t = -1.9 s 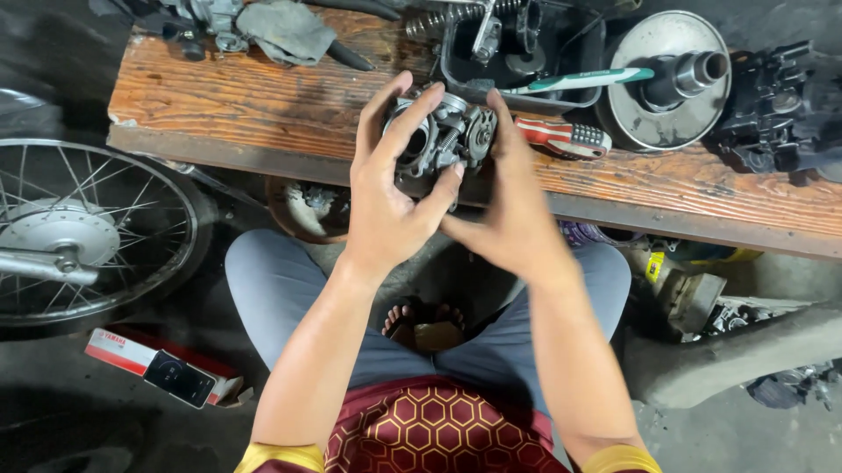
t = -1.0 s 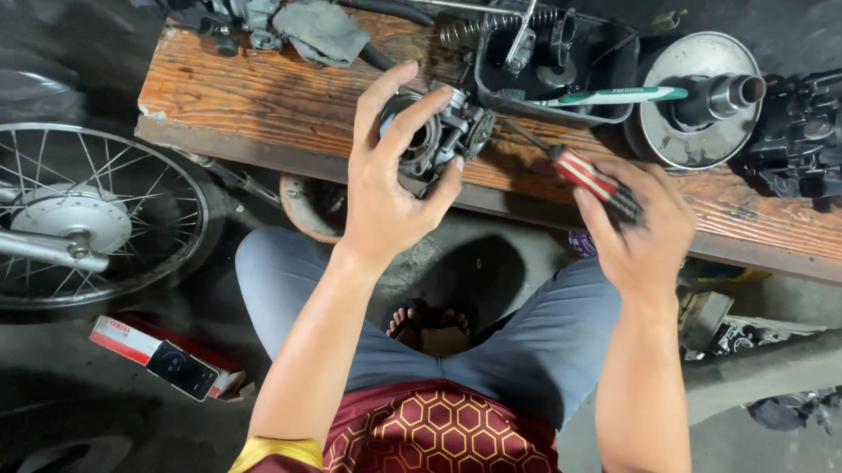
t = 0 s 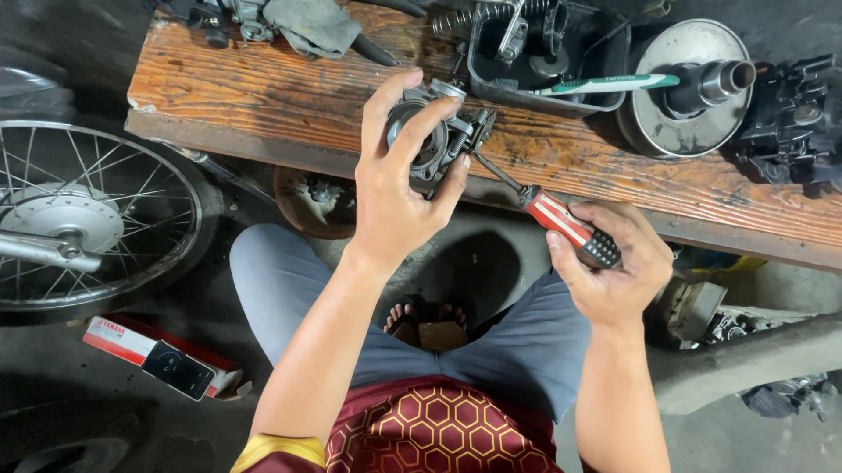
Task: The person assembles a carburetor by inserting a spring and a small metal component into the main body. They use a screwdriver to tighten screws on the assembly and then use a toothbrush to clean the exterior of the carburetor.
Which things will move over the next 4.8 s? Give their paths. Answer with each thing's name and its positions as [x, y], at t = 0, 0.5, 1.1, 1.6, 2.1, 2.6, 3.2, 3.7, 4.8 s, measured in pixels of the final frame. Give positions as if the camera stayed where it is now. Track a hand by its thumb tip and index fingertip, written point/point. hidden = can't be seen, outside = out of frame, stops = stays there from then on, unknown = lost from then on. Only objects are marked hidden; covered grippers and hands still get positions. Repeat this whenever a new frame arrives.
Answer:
silver carburetor body: [435, 137] [440, 140] [441, 140] [441, 140] [435, 134] [434, 115] [431, 110] stops
screwdriver with American flag handle: [553, 214] [552, 220] [562, 208] [554, 209] [550, 203] [571, 170] [571, 156] [571, 156] [561, 160]
left hand: [465, 161]/[454, 108] [464, 165]/[461, 115] [458, 165]/[457, 104] [460, 167]/[457, 103] [456, 159]/[448, 99] [453, 144]/[439, 73] [454, 146]/[436, 69] [452, 138]/[436, 64] [449, 137]/[430, 63]
right hand: [553, 238]/[580, 212] [563, 245]/[575, 226] [612, 228]/[608, 210] [595, 255]/[614, 212] [637, 211]/[594, 228] [646, 215]/[690, 127] [698, 206]/[690, 155] [621, 197]/[694, 145] [639, 167]/[630, 180]

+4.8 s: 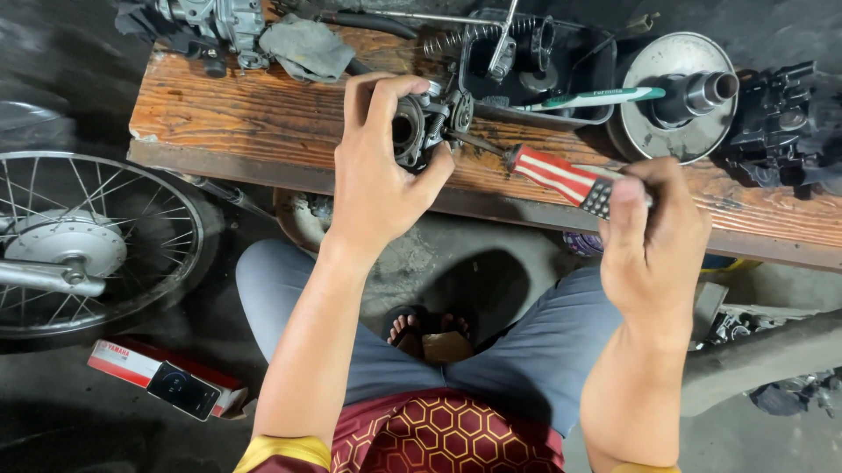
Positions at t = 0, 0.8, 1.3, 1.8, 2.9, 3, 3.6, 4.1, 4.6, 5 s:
silver carburetor body: [421, 126] [420, 126] [420, 129] [421, 125] [420, 130] [420, 131] [428, 148] [434, 151] [433, 155] [430, 148]
screwdriver with American flag handle: [550, 172] [546, 176] [549, 173] [547, 175] [547, 171] [547, 167] [563, 190] [549, 215] [542, 221] [530, 217]
left hand: [442, 153]/[420, 86] [439, 155]/[419, 87] [441, 156]/[419, 90] [440, 153]/[419, 86] [439, 152]/[421, 88] [436, 151]/[421, 88] [440, 180]/[442, 113] [455, 175]/[448, 119] [458, 180]/[445, 128] [453, 169]/[439, 113]
right hand: [624, 177]/[617, 189] [613, 206]/[602, 171] [626, 189]/[627, 179] [608, 208]/[624, 174] [618, 176]/[615, 191] [607, 206]/[622, 157] [643, 187]/[627, 205] [572, 248]/[594, 211] [541, 244]/[572, 205] [561, 226]/[554, 224]

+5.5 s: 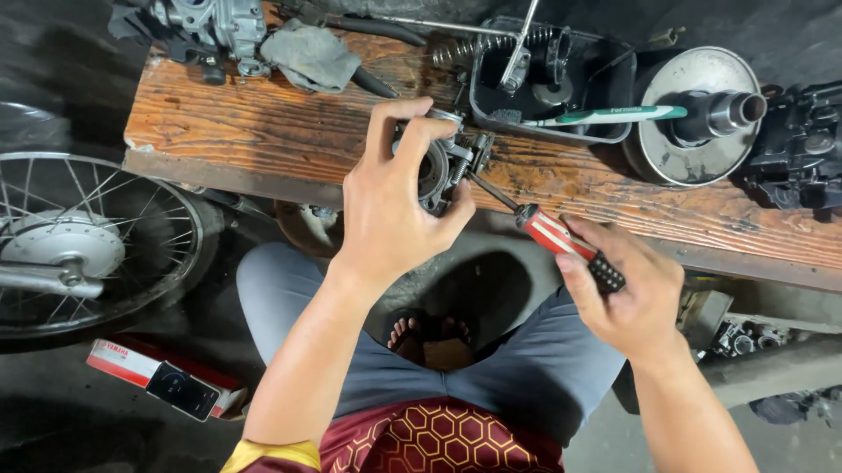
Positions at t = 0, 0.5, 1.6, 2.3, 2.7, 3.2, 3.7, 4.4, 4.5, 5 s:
silver carburetor body: [438, 163] [438, 162] [446, 169] [444, 166] [442, 165] [438, 167] [482, 227] [496, 242] [496, 246] [503, 225]
screwdriver with American flag handle: [547, 231] [548, 232] [554, 233] [545, 231] [548, 233] [572, 203] [547, 170] [547, 168] [546, 165] [560, 170]
left hand: [461, 186]/[448, 133] [464, 183]/[447, 129] [467, 192]/[454, 139] [463, 189]/[456, 135] [466, 185]/[454, 134] [451, 184]/[416, 121] [465, 250]/[448, 170] [528, 268]/[463, 223] [526, 272]/[459, 228] [526, 244]/[481, 178]
right hand: [562, 257]/[577, 220] [554, 271]/[578, 225] [558, 254]/[579, 219] [570, 239]/[554, 241] [574, 222]/[544, 234] [576, 223]/[587, 194] [549, 182]/[554, 151] [558, 180]/[576, 165] [560, 182]/[573, 168] [513, 320]/[593, 208]

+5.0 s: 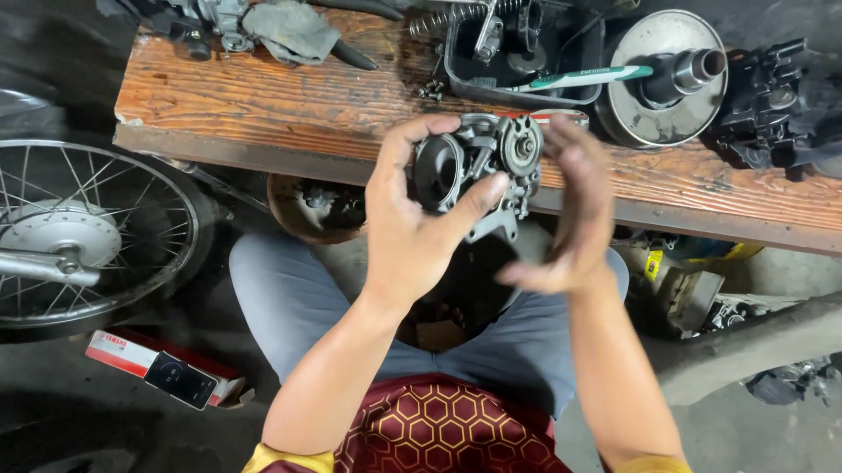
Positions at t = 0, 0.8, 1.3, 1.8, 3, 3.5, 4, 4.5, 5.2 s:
silver carburetor body: [476, 171] [519, 225] [544, 284] [540, 293] [518, 287] [524, 267] [514, 241] [520, 232] [466, 191]
left hand: [500, 189]/[452, 124] [526, 301]/[489, 187] [506, 335]/[525, 201] [537, 328]/[535, 241] [524, 309]/[510, 233] [529, 287]/[512, 217] [493, 266]/[480, 273] [489, 278]/[467, 232] [465, 236]/[425, 144]
right hand: [494, 273]/[564, 151] [556, 275]/[595, 206] [597, 287]/[581, 220] [571, 290]/[547, 230] [520, 370]/[551, 242] [515, 353]/[575, 216] [471, 314]/[571, 210] [486, 253]/[603, 176] [452, 231]/[521, 179]

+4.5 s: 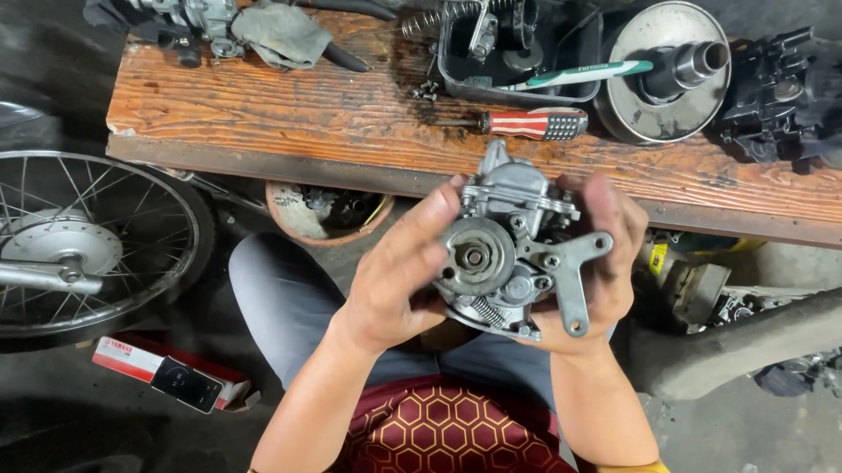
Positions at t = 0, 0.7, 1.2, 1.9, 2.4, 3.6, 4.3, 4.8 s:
silver carburetor body: [510, 247] [458, 203] [381, 171] [397, 159] [423, 156] [430, 170] [358, 136] [334, 91]
screwdriver with American flag handle: [516, 124] [516, 124] [502, 134] [551, 211] [528, 222] [529, 247] [537, 138] [526, 135]
left hand: [482, 292]/[452, 253] [456, 251]/[412, 157] [386, 194]/[343, 133] [415, 187]/[401, 121] [435, 188]/[437, 124] [448, 201]/[440, 143] [333, 145]/[304, 102] [299, 108]/[281, 55]
right hand: [478, 266]/[594, 189] [445, 243]/[512, 191] [489, 152]/[495, 119] [542, 218]/[551, 179] [515, 225]/[527, 195] [512, 251]/[527, 222] [518, 147]/[525, 131] [531, 154]/[531, 140]

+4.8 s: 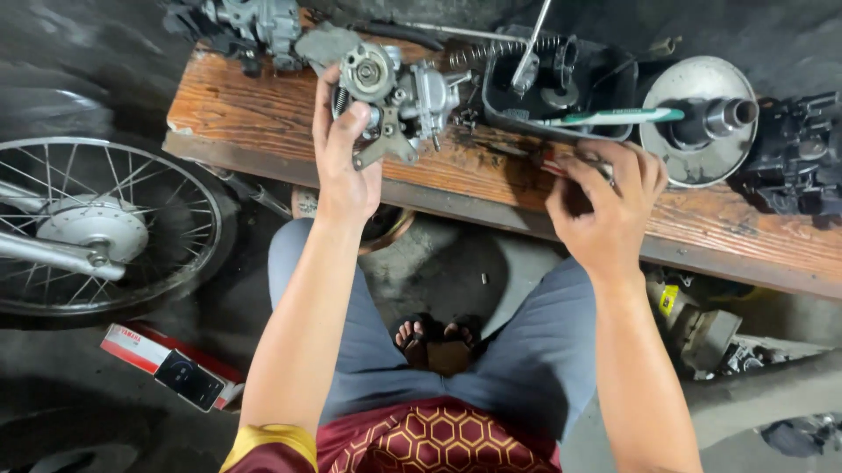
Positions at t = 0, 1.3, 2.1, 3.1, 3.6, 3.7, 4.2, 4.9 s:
silver carburetor body: [389, 102] [416, 99] [393, 88] [436, 68] [448, 76] stops
green and white toothbrush: [606, 118] [606, 118] [606, 118] [590, 124] [629, 126] [632, 124] [615, 125] [719, 109]
black diaphragm slide with needle: [563, 63] [563, 63] [563, 63] [563, 63] [563, 63] [576, 67] [613, 23] [589, 40]
left hand: [361, 114]/[351, 66] [437, 127]/[371, 82] [413, 129]/[367, 81] [448, 81]/[414, 46] [565, 80]/[595, 58] [566, 77]/[587, 64] [626, 54]/[631, 38] [580, 31]/[562, 34]
right hand: [563, 177]/[566, 164] [591, 159]/[593, 144] [669, 117]/[728, 77] [639, 141]/[650, 131] [682, 118]/[678, 130] [685, 115]/[679, 128] [657, 129]/[658, 118] [767, 133]/[756, 153]

